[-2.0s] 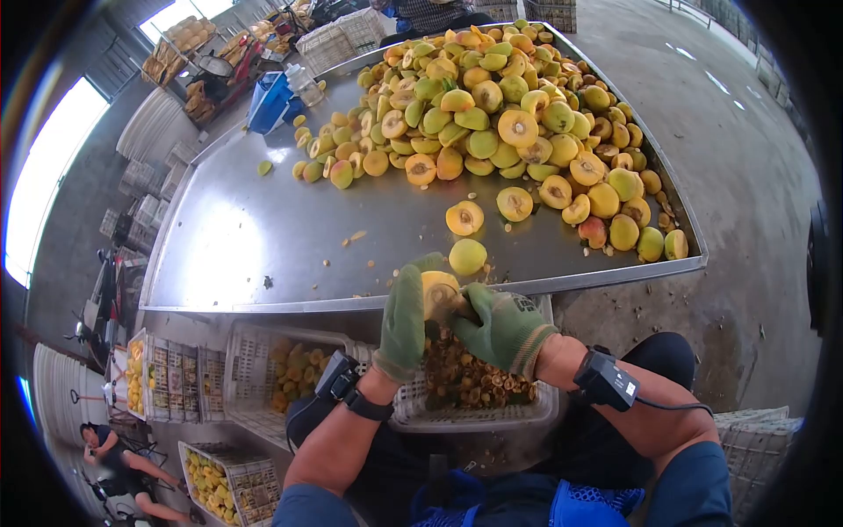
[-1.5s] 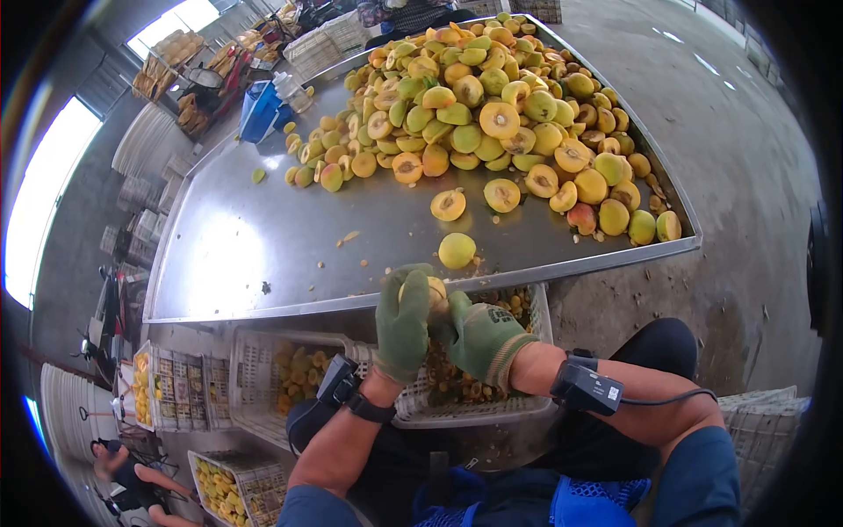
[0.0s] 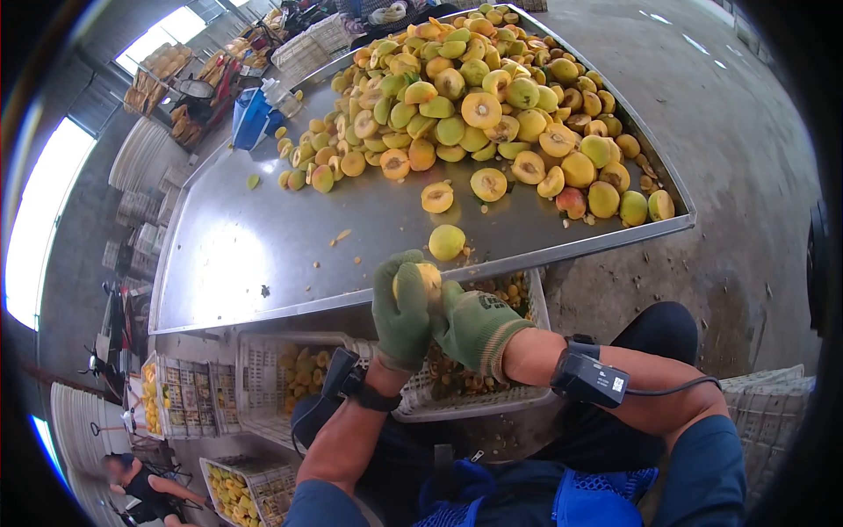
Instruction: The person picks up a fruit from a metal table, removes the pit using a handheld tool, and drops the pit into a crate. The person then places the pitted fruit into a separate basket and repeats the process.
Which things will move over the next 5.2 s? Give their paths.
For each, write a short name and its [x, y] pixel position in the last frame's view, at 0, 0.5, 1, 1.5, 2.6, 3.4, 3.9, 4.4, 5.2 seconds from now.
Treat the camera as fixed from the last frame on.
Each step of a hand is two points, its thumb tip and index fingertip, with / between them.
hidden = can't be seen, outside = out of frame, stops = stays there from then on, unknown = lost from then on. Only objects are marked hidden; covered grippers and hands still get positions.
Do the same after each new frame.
metal pitting tool: hidden [433, 305] [440, 293] [435, 301] [450, 302] [435, 295] [441, 307] [435, 302] [430, 308]
left hand: [405, 269]/[416, 261] [402, 277]/[404, 258] [415, 270]/[429, 259] [415, 270]/[429, 261] [423, 285]/[436, 250] [400, 267]/[415, 244] [420, 272]/[436, 258] [398, 270]/[428, 248] [370, 272]/[419, 256]
right hand: [432, 317]/[444, 309] [420, 322]/[426, 324] [433, 317]/[446, 331] [427, 324]/[442, 339] [444, 329]/[461, 342] [420, 315]/[431, 344] [430, 332]/[447, 347] [430, 328]/[445, 355] [429, 342]/[428, 373]

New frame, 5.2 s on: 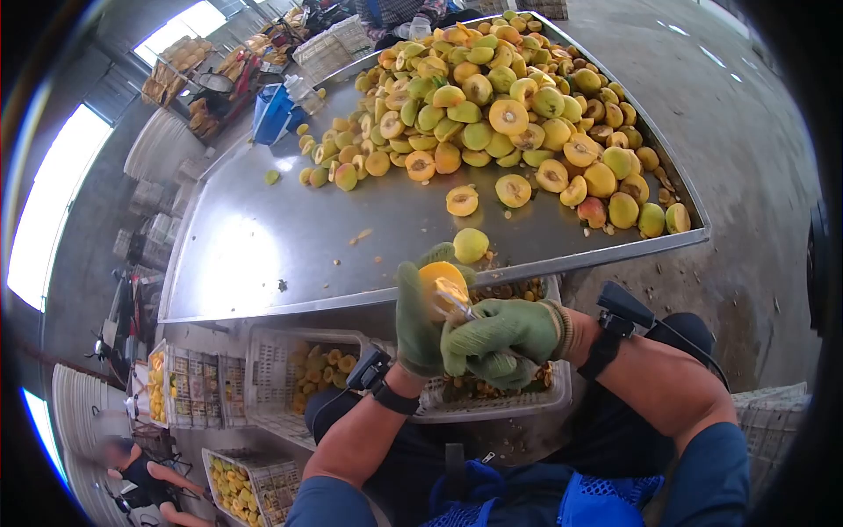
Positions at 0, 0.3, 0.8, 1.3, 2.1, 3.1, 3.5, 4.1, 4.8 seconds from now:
metal pitting tool: [462, 307] [472, 359] [487, 320] [511, 282] [489, 255] [464, 303] [470, 306] hidden hidden
yellow peach half: [443, 286] [425, 299] [404, 312] hidden hidden hidden hidden hidden hidden
yellow-green peach half: [470, 245] [470, 245] [470, 245] [470, 245] [453, 260] [448, 300] [457, 302] [455, 297] [460, 292]
left hand: [399, 271]/[447, 257] [397, 284]/[422, 263] [376, 286]/[415, 287] [416, 257]/[402, 250] [442, 271]/[448, 230] [421, 269]/[454, 270] [441, 270]/[467, 276] [439, 276]/[460, 276] [445, 274]/[455, 252]
right hand: [460, 341]/[457, 371] [473, 385]/[479, 404] [476, 346]/[492, 350] [505, 303]/[521, 290] [478, 271]/[486, 266] [465, 318]/[476, 306] [483, 321]/[487, 303] [478, 318]/[480, 311] [483, 323]/[482, 311]

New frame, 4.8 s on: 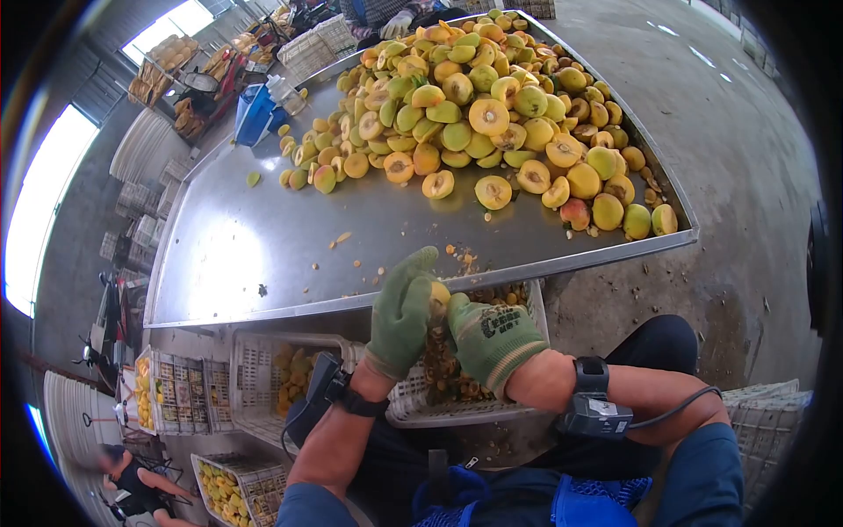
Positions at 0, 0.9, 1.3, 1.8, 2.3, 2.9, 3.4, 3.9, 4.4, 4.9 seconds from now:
metal pitting tool: hidden [451, 315] [447, 312] [436, 335] [472, 361] [483, 270] [474, 267] [443, 298] [443, 301] [443, 305]
yellow-green peach half: [436, 299] [428, 300] [440, 296] [424, 312] [300, 352] hidden hidden hidden hidden hidden
yellow peach half: [439, 184] [439, 184] [439, 184] [439, 184] [439, 184] [450, 179] [438, 262] [411, 293] [425, 295] [426, 294]
left hand: [419, 282]/[431, 258] [425, 294]/[435, 263] [433, 283]/[449, 278] [384, 291]/[430, 271] [317, 348]/[309, 332] [450, 173]/[429, 175] [420, 263]/[434, 243] [397, 271]/[417, 263] [402, 274]/[421, 259] [399, 277]/[411, 264]
right hand: [460, 331]/[459, 318] [446, 342]/[445, 335] [454, 337]/[456, 325] [439, 355]/[449, 374] [458, 376]/[491, 376] [505, 277]/[520, 285] [460, 277]/[463, 287] [439, 310]/[452, 296] [452, 318]/[452, 300] [434, 334]/[445, 318]

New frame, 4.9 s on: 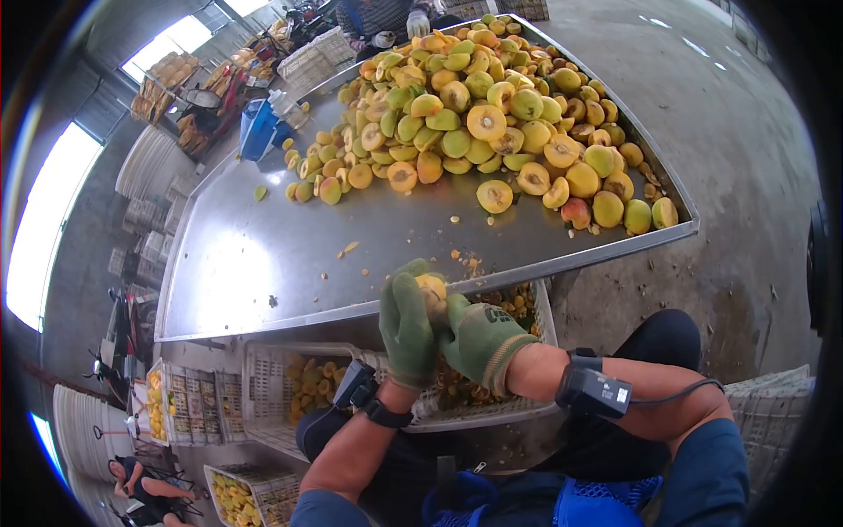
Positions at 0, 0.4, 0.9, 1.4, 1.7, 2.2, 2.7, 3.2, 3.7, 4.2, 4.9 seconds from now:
metal pitting tool: [449, 307] [449, 310] [450, 318] [441, 322] [439, 330] [452, 348] [474, 347] [491, 346] [513, 340] [481, 291] [428, 321]
yellow peach half: [429, 295] [433, 296] [437, 303] [427, 308] [425, 309] [440, 334] [385, 334] hidden hidden hidden hidden
yellow peach half: [494, 196] [494, 196] [494, 196] [494, 196] [494, 196] [494, 196] [494, 196] [494, 196] [475, 202] [405, 300] [405, 314]
left hand: [404, 281]/[416, 269] [401, 290]/[421, 267] [407, 281]/[436, 272] [409, 304]/[421, 274] [392, 291]/[425, 275] [398, 319]/[437, 288] [364, 304]/[390, 300] [402, 259]/[394, 247] [488, 199]/[471, 198] [401, 317]/[400, 282] [416, 330]/[410, 294]
right hand: [441, 336]/[451, 320] [442, 337]/[443, 339] [450, 340]/[456, 323] [450, 340]/[445, 369] [425, 357]/[436, 373] [463, 364]/[462, 392] [457, 383]/[491, 385] [487, 364]/[513, 353] [498, 350]/[537, 351] [469, 313]/[486, 303] [422, 337]/[439, 325]

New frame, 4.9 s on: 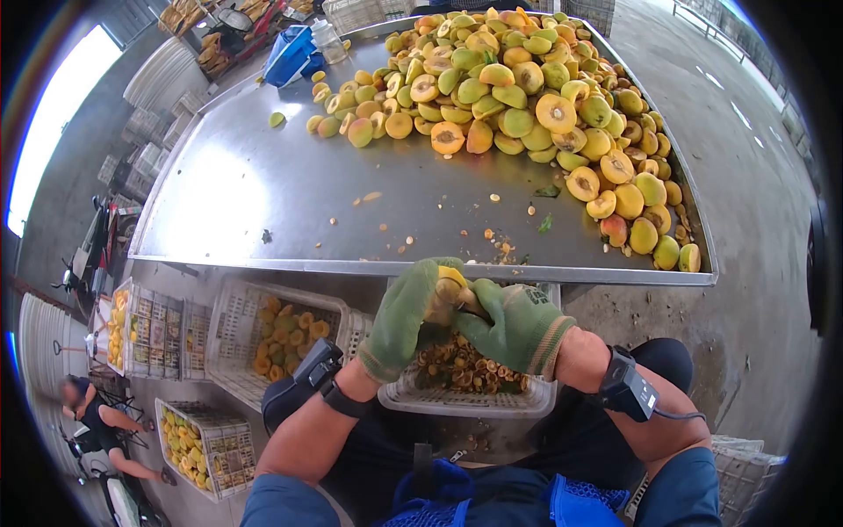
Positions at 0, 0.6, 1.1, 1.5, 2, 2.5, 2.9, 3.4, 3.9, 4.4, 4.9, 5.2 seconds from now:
yellow peach half: [447, 289] [455, 294] [459, 293] [463, 293] [468, 292] [473, 292] [477, 291] [470, 291] [471, 290] [465, 285] stops
left hand: [456, 310]/[457, 268] [442, 275]/[464, 271] [460, 289]/[456, 267] [456, 281]/[459, 270] [458, 284]/[459, 264] [466, 277]/[464, 263] [475, 271]/[471, 262] [460, 278]/[458, 256] [451, 261]/[481, 261] [452, 267]/[468, 249] [469, 271]/[476, 251] [472, 268]/[478, 252]
right hand: [459, 319]/[475, 309] [463, 328]/[477, 318] [465, 331]/[477, 320] [466, 328]/[475, 322] [471, 326]/[480, 325] [465, 339]/[471, 329] [470, 331]/[475, 321] [457, 336]/[458, 330] [469, 330]/[472, 329] [458, 332]/[455, 330] [461, 324]/[458, 308] [466, 327]/[467, 319]

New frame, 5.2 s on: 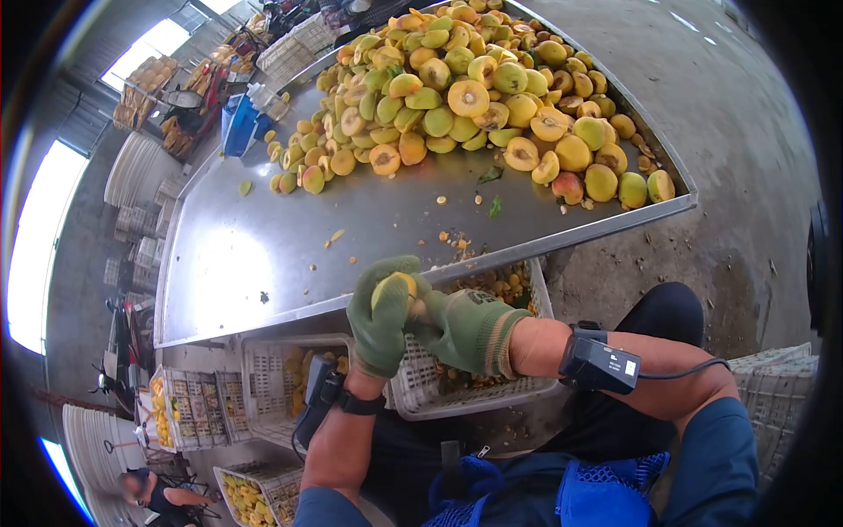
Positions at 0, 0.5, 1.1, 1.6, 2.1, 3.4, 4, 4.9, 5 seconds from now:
metal pitting tool: [418, 310] [422, 318] [424, 314] [418, 314] [405, 323] [495, 317] [418, 254] [430, 292] [430, 295]
orange peach half: [385, 159] [385, 159] [385, 159] [385, 159] [385, 159] [380, 143] [394, 254] [414, 272] [413, 273]
left hand: [398, 281]/[406, 264] [401, 290]/[407, 269] [400, 292]/[405, 255] [377, 282]/[402, 253] [353, 277]/[407, 251] [396, 148]/[371, 149] [379, 257]/[398, 235] [389, 260]/[412, 254] [388, 261]/[410, 254]
right hand: [418, 333]/[423, 325] [418, 339]/[422, 335] [415, 339]/[422, 344] [408, 334]/[426, 365] [416, 339]/[437, 380] [494, 327]/[518, 318] [408, 273]/[421, 274] [429, 303]/[440, 286] [430, 304]/[438, 287]

